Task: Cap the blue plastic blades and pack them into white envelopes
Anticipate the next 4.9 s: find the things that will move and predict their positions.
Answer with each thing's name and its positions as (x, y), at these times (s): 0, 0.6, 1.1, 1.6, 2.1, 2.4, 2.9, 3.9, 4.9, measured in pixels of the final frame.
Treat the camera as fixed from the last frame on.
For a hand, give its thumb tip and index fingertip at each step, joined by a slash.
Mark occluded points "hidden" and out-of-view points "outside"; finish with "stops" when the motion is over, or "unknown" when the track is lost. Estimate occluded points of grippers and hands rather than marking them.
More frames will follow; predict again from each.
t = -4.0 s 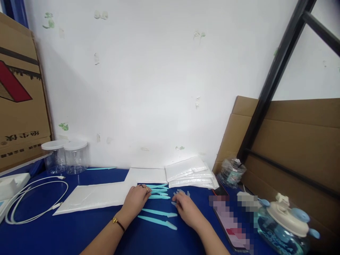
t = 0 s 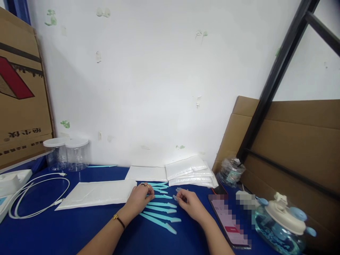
blue plastic blade: (161, 196) (164, 204) (164, 204) (164, 204) hidden hidden hidden hidden hidden
blue plastic blade: hidden hidden (161, 192) (157, 197) (162, 194) (164, 196) (163, 204) hidden hidden
left hand: (152, 196)/(153, 197) (156, 198)/(157, 198) (154, 193)/(161, 191) (155, 195)/(155, 197) (159, 192)/(158, 194) (161, 193)/(160, 195) (154, 190)/(156, 189) (148, 191)/(150, 194) (148, 192)/(150, 196)
right hand: (178, 198)/(179, 202) (180, 197)/(178, 200) (186, 195)/(184, 196) (180, 191)/(180, 195) (173, 194)/(171, 195) (171, 197)/(169, 197) (189, 190)/(186, 188) (188, 194)/(185, 196) (179, 195)/(177, 193)

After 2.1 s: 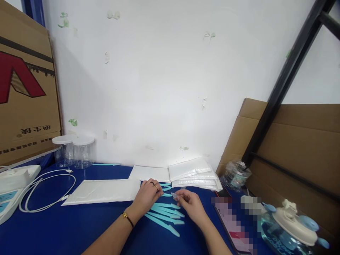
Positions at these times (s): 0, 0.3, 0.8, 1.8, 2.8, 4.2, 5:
blue plastic blade: (166, 195) (167, 197) (167, 205) hidden hidden hidden hidden
left hand: (163, 192)/(161, 195) (165, 194)/(163, 196) (157, 191)/(159, 189) (152, 191)/(154, 194) (152, 192)/(154, 196) (155, 193)/(158, 192) (152, 192)/(154, 194)
right hand: (177, 196)/(175, 196) (175, 198)/(173, 198) (193, 192)/(190, 190) (191, 197)/(188, 199) (183, 197)/(181, 194) (187, 196)/(182, 194) (181, 191)/(179, 192)

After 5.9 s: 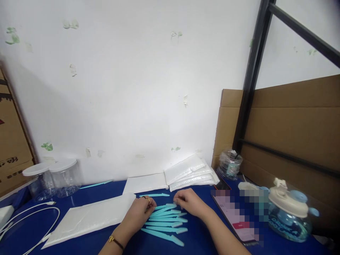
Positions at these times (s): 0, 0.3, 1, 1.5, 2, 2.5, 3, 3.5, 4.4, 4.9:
white padded envelope: (89, 218) (89, 218) (89, 218) (89, 218) (89, 218) (89, 218) (89, 218) (89, 218) (92, 223) (118, 240)
bunch of blue plastic blades: (165, 222) (165, 222) (165, 222) (165, 222) (164, 223) (167, 228) (173, 205) (169, 254) (192, 221) (202, 178)
blue plastic blade: (156, 195) (156, 195) (162, 201) (163, 203) hidden hidden hidden hidden hidden hidden
left hand: (153, 205)/(155, 208) (150, 201)/(155, 196) (150, 204)/(153, 205) (152, 204)/(155, 205) (160, 240)/(163, 211) (164, 236)/(167, 225) (176, 212)/(176, 210) (179, 223)/(175, 228) (113, 243)/(120, 193) (120, 210)/(143, 192)
right hand: (178, 200)/(175, 204) (181, 203)/(178, 205) (176, 198)/(173, 200) (174, 201)/(171, 202) (172, 242)/(166, 212) (176, 238)/(169, 222) (172, 209)/(170, 208) (147, 225)/(144, 218) (180, 211)/(181, 210) (186, 160)/(185, 164)

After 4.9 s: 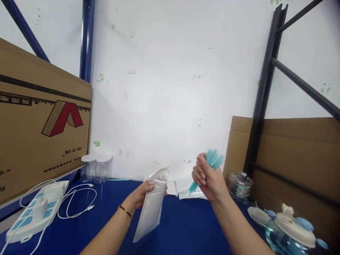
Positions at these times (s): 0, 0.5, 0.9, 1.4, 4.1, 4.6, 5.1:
white padded envelope: (151, 205) (166, 221) (167, 223) (167, 221) (163, 195) stops
stack of white envelopes: (187, 188) (187, 188) (187, 188) (187, 188) (189, 183) (166, 182) (158, 178)
bunch of blue plastic blades: (207, 169) (181, 175) (179, 180) hidden hidden hidden hidden
left hand: (155, 186)/(165, 183) (167, 198)/(181, 197) (165, 195)/(180, 199) (162, 193)/(181, 193) (166, 176)/(169, 182) (149, 183)/(148, 179) (141, 177)/(134, 175)
right hand: (199, 158)/(198, 161) (171, 167)/(169, 172) (165, 177)/(168, 173) (166, 183)/(168, 164) unknown

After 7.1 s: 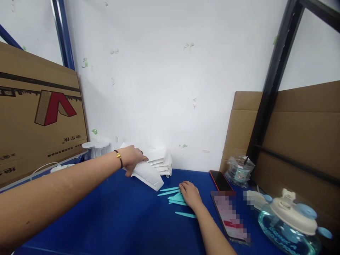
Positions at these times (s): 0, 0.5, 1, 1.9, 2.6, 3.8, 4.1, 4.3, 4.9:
white padded envelope: (144, 171) (123, 189) (114, 187) stops
bunch of blue plastic blades: (177, 198) (181, 197) (176, 191) (147, 172) stops
blue plastic blade: hidden hidden hidden hidden hidden (167, 197) (167, 197) (166, 189) (166, 182)
left hand: (125, 177)/(148, 163) (121, 201)/(134, 172) (184, 197)/(180, 184) (158, 186)/(159, 186) (160, 188)/(159, 190) (157, 182)/(158, 184) (158, 182)/(159, 182) (163, 189)/(162, 189) (163, 188)/(163, 187)
right hand: (180, 185)/(178, 186) (199, 212)/(195, 197) (180, 207)/(181, 185) (172, 187)/(172, 187) (168, 188)/(168, 189) (175, 184)/(175, 184) (179, 189)/(180, 188) (176, 193)/(178, 192) (181, 201)/(183, 196)

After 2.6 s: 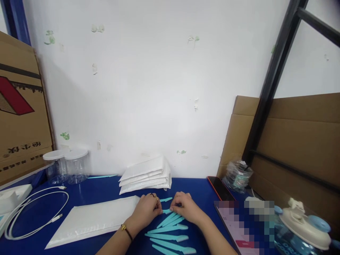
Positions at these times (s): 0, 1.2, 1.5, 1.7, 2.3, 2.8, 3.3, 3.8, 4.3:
blue plastic blade: (166, 211) (166, 202) hidden hidden hidden hidden hidden hidden hidden
blue plastic blade: hidden (170, 219) (170, 219) (169, 209) (168, 201) hidden hidden hidden hidden
blue plastic blade: hidden hidden hidden (175, 223) (174, 215) (165, 199) hidden hidden hidden
blue plastic blade: hidden hidden hidden (168, 228) (168, 228) (168, 228) (170, 223) (167, 206) hidden
blue plastic blade: (167, 237) (167, 237) (167, 237) (167, 237) (167, 237) (167, 237) (167, 237) (167, 237) (170, 210)
left hand: (161, 210)/(160, 212) (156, 201)/(157, 204) (158, 202)/(158, 200) (165, 210)/(164, 210) (165, 209)/(164, 208) (157, 201)/(156, 205) (167, 227)/(166, 222) (164, 221)/(162, 214) (160, 209)/(159, 211)
right hand: (171, 208)/(171, 210) (178, 201)/(179, 201) (184, 207)/(184, 205) (181, 213)/(182, 211) (188, 223)/(188, 215) (184, 202)/(184, 201) (180, 229)/(181, 224) (187, 203)/(186, 206) (182, 211)/(181, 215)

